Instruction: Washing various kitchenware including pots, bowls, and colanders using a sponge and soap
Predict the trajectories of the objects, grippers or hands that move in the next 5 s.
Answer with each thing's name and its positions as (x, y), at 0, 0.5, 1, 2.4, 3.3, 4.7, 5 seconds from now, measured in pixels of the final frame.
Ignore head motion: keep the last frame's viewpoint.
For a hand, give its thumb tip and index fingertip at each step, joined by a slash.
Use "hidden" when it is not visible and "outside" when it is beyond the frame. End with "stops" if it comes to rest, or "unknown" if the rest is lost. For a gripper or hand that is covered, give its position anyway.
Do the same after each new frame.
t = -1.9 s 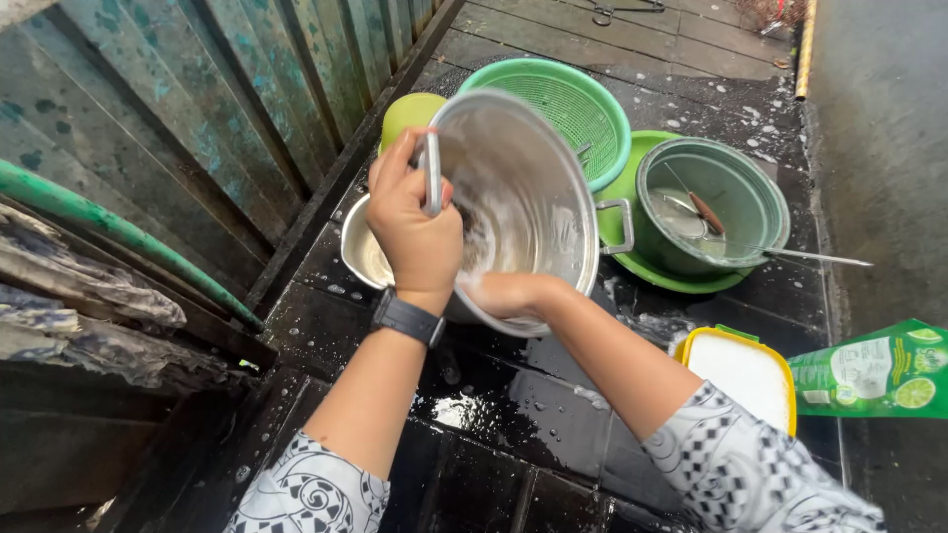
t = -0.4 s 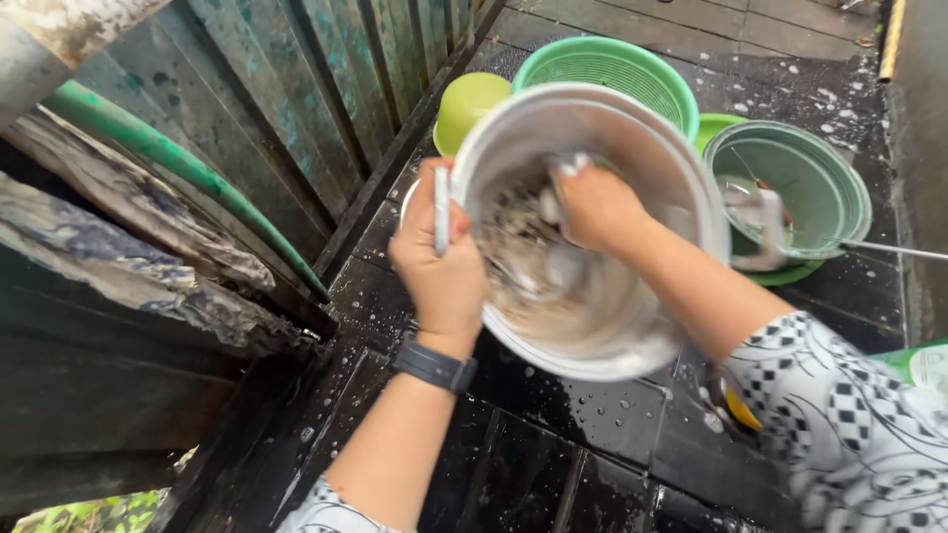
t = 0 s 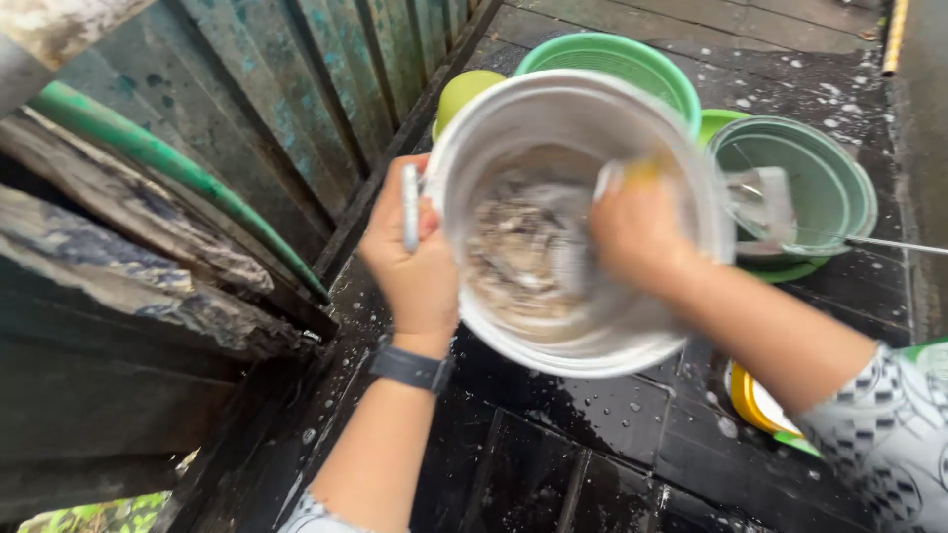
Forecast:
large aluminum pot with two handles: (575, 222) (591, 204) (601, 232) (592, 246) (666, 301) (661, 163) (630, 171)
soapy yellow sponge: (630, 178) (588, 282) (577, 198) (567, 338) (654, 255) (816, 113) (736, 6)
left hand: (440, 205)/(448, 167) (440, 201)/(440, 144) (469, 221)/(472, 177) (454, 208)/(465, 179) (589, 244)/(582, 264) (483, 181)/(516, 179) (456, 190)/(492, 188)
right hand: (607, 246)/(605, 215) (581, 307)/(584, 280) (586, 255)/(595, 233) (576, 411)/(518, 325) (644, 250)/(644, 227) (763, 73)/(735, 91) (728, 13)/(710, 15)

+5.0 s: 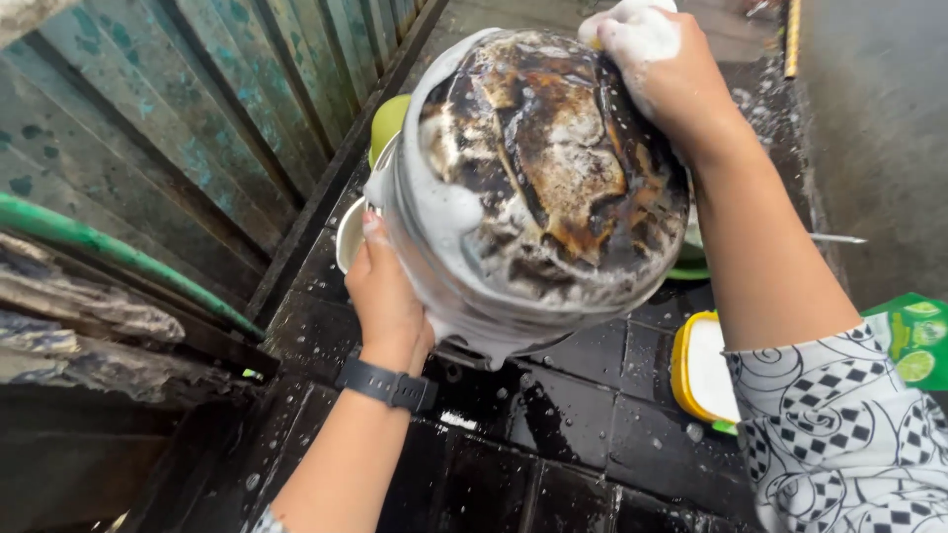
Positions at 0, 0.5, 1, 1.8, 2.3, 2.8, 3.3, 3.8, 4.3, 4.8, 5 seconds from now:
large aluminum pot with two handles: (530, 192) (493, 238) (479, 205) (605, 296) (546, 292) (371, 294) (381, 296) stops
soapy yellow sponge: (615, 30) (580, 109) (678, 245) (708, 345) (647, 342) (482, 352) (724, 347) (735, 228) (557, 247) (549, 257) (610, 165)
small steel saucepan with black handle: (353, 237) (353, 237) (353, 237) (353, 237) (338, 169) (388, 131) (611, 203) (609, 217) (582, 211) (568, 205) (578, 209)
left hand: (368, 221)/(408, 215) (380, 227)/(412, 227) (495, 220)/(479, 198) (444, 318)/(407, 313) (386, 274)/(387, 291) (429, 234)/(441, 256) (545, 326)/(553, 348) (550, 332)/(552, 354) (548, 345)/(552, 365) (531, 343)/(531, 366) (554, 358)/(549, 374)
right hand: (607, 37)/(594, 38) (562, 99)/(568, 110) (688, 207)/(687, 200) (682, 328)/(685, 326) (623, 324)/(626, 322) (453, 327)/(463, 318) (694, 359)/(730, 342) (707, 219)/(722, 204) (557, 279)/(548, 254) (560, 279)/(546, 265) (610, 215)/(608, 201)

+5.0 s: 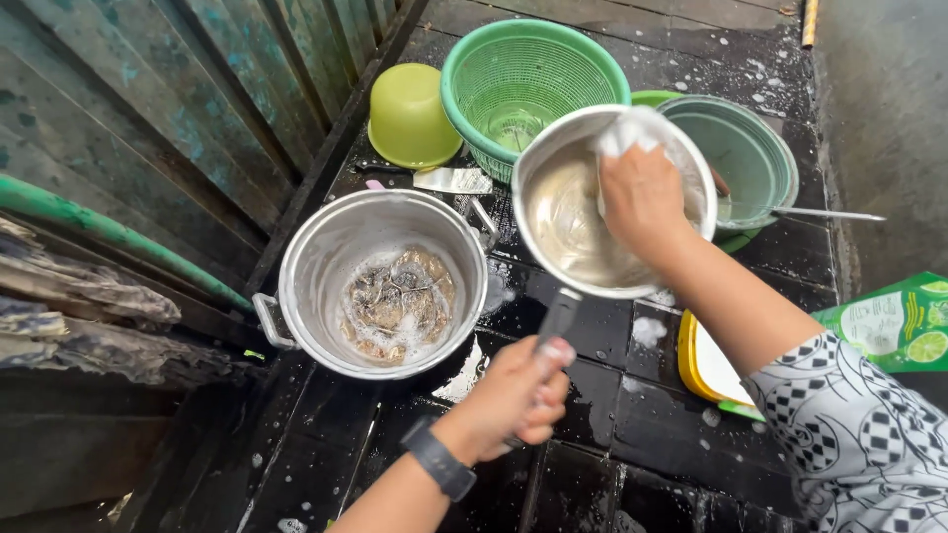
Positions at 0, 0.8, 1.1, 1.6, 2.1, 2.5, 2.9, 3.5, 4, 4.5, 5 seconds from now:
soapy yellow sponge: (625, 144) (549, 209) (583, 268) (798, 119) (703, 151) (581, 240) (674, 77) (722, 269) (631, 328) (635, 324) (623, 326)
small steel saucepan with black handle: (613, 201) (613, 207) (591, 191) (611, 183) (582, 161) (607, 198) (625, 196) (610, 247) (612, 216) (610, 252) (597, 265)
left hand: (564, 350)/(558, 366) (554, 356)/(558, 379) (541, 333)/(530, 356) (571, 342)/(558, 331) (547, 335)/(539, 319) (551, 365)/(545, 358) (529, 356)/(520, 331) (590, 395)/(582, 381) (589, 362)/(599, 358) (619, 373)/(594, 378) (547, 348)/(541, 336)
right hand: (624, 198)/(621, 183) (556, 203)/(549, 190) (544, 286)/(569, 254) (759, 111)/(786, 78) (650, 180)/(657, 145) (572, 260)/(562, 219) (657, 88)/(672, 95) (698, 273)/(715, 259) (597, 298)/(616, 297) (614, 347)/(644, 308) (608, 334)/(634, 315)

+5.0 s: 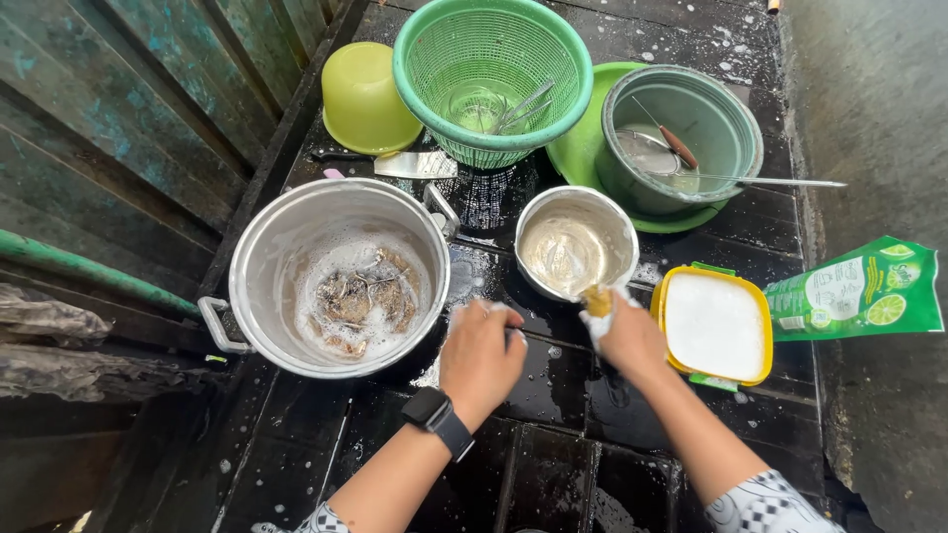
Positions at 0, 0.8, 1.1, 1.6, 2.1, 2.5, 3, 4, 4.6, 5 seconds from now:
large aluminum pot with two handles: (341, 277) (334, 328) (333, 337) (330, 325) (334, 250) stops
soapy yellow sponge: (597, 306) (705, 313) (705, 313) (705, 313) (705, 313) (693, 315) (682, 317) (530, 119) (554, 163) (517, 228)
pink knife: (333, 175) (333, 175) (333, 175) (343, 184) (449, 170) (587, 234) (494, 243) (475, 213) (451, 245) (471, 160)
white plastic spoon: hidden (407, 221) (389, 228) (395, 208) (411, 190) (429, 168) (467, 123) (475, 185) (470, 142) (492, 109)
left hand: (519, 336)/(513, 324) (410, 412)/(397, 388) (411, 431)/(399, 394) (409, 403)/(399, 386) (476, 278)/(409, 220) (536, 245)/(522, 237) (474, 198)/(505, 193) (471, 223)/(490, 222) (466, 230)/(487, 238) (461, 228)/(485, 224)
right hand: (583, 316)/(608, 295) (474, 250)/(456, 227) (393, 233)/(389, 207) (417, 222)/(412, 215) (551, 188)/(551, 186) (600, 212)/(590, 189) (651, 336)/(697, 280) (520, 147)/(513, 105) (532, 214)/(516, 175) (494, 253)/(481, 224)

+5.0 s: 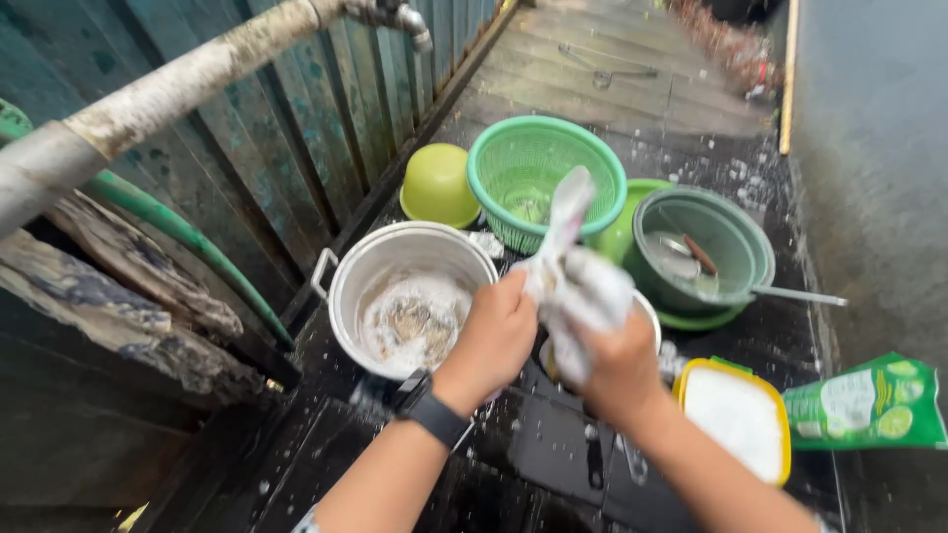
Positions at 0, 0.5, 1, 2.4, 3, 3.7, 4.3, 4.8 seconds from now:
soapy yellow sponge: (578, 296) (610, 270) (614, 330) (578, 224) (577, 266) (634, 334) (720, 406) (724, 400)
pink knife: (560, 244) (547, 316) (589, 276) (422, 338) stops
white plastic spoon: (566, 215) (576, 218) (549, 225) (548, 298) (546, 237) (452, 290) (391, 325) (391, 325)
left hand: (530, 296)/(547, 295) (547, 290)/(566, 304) (545, 303)/(545, 305) (519, 335)/(527, 340) (539, 312)/(546, 312) (399, 285)/(409, 288) (511, 362)/(492, 335) (484, 379)/(491, 319)
right hand: (557, 314)/(553, 290) (576, 294)/(577, 266) (615, 290)/(597, 286) (555, 222)/(565, 212) (558, 261)/(548, 252) (606, 332)/(613, 329) (704, 392)/(759, 382) (561, 265)/(570, 222)

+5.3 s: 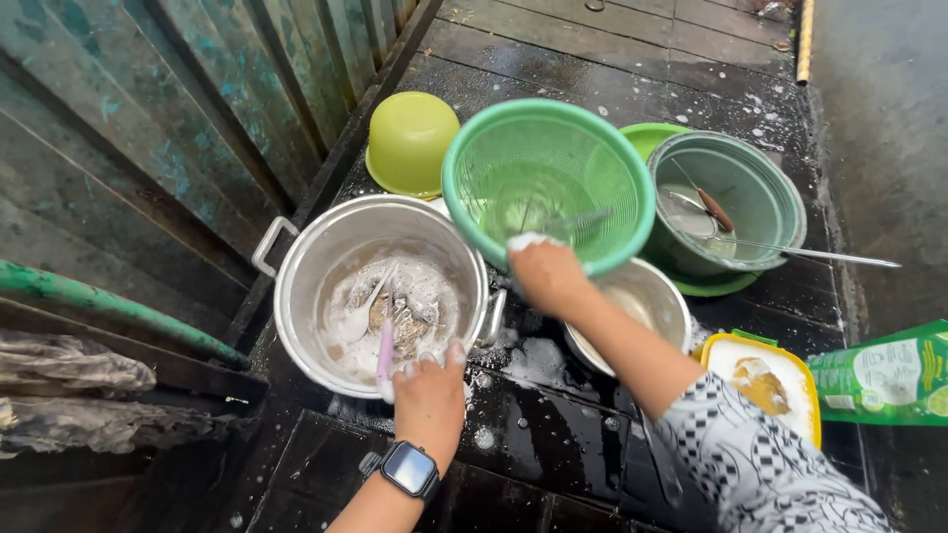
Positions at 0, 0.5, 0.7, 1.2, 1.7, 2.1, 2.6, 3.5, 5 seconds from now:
large aluminum pot with two handles: (381, 296) (359, 311) (356, 314) (361, 324) stops
soapy yellow sponge: (763, 389) (763, 389) (763, 389) (763, 389) (763, 389) (752, 408) (764, 398) (677, 379) (558, 424)
green plastic colander: (548, 190) (571, 246) stops
bunch of metal forks: (578, 222) (577, 282) (572, 284) (651, 305) (643, 361) (711, 404) (627, 378) (640, 486) (530, 357)
left hand: (444, 375)/(450, 343) (429, 389)/(435, 360) (430, 391)/(433, 360) (540, 347)/(513, 359) (542, 291)/(567, 289) (572, 319)/(585, 311) (533, 318)/(549, 302) (534, 358)/(546, 324) (526, 288)/(529, 273)
right hand: (527, 267)/(528, 261) (567, 275)/(605, 263) (583, 312)/(592, 291) (641, 284)/(640, 282) (722, 357)/(742, 350) (716, 397)/(758, 366) (757, 364)/(772, 370) (601, 323)/(603, 294) (532, 337)/(519, 335)

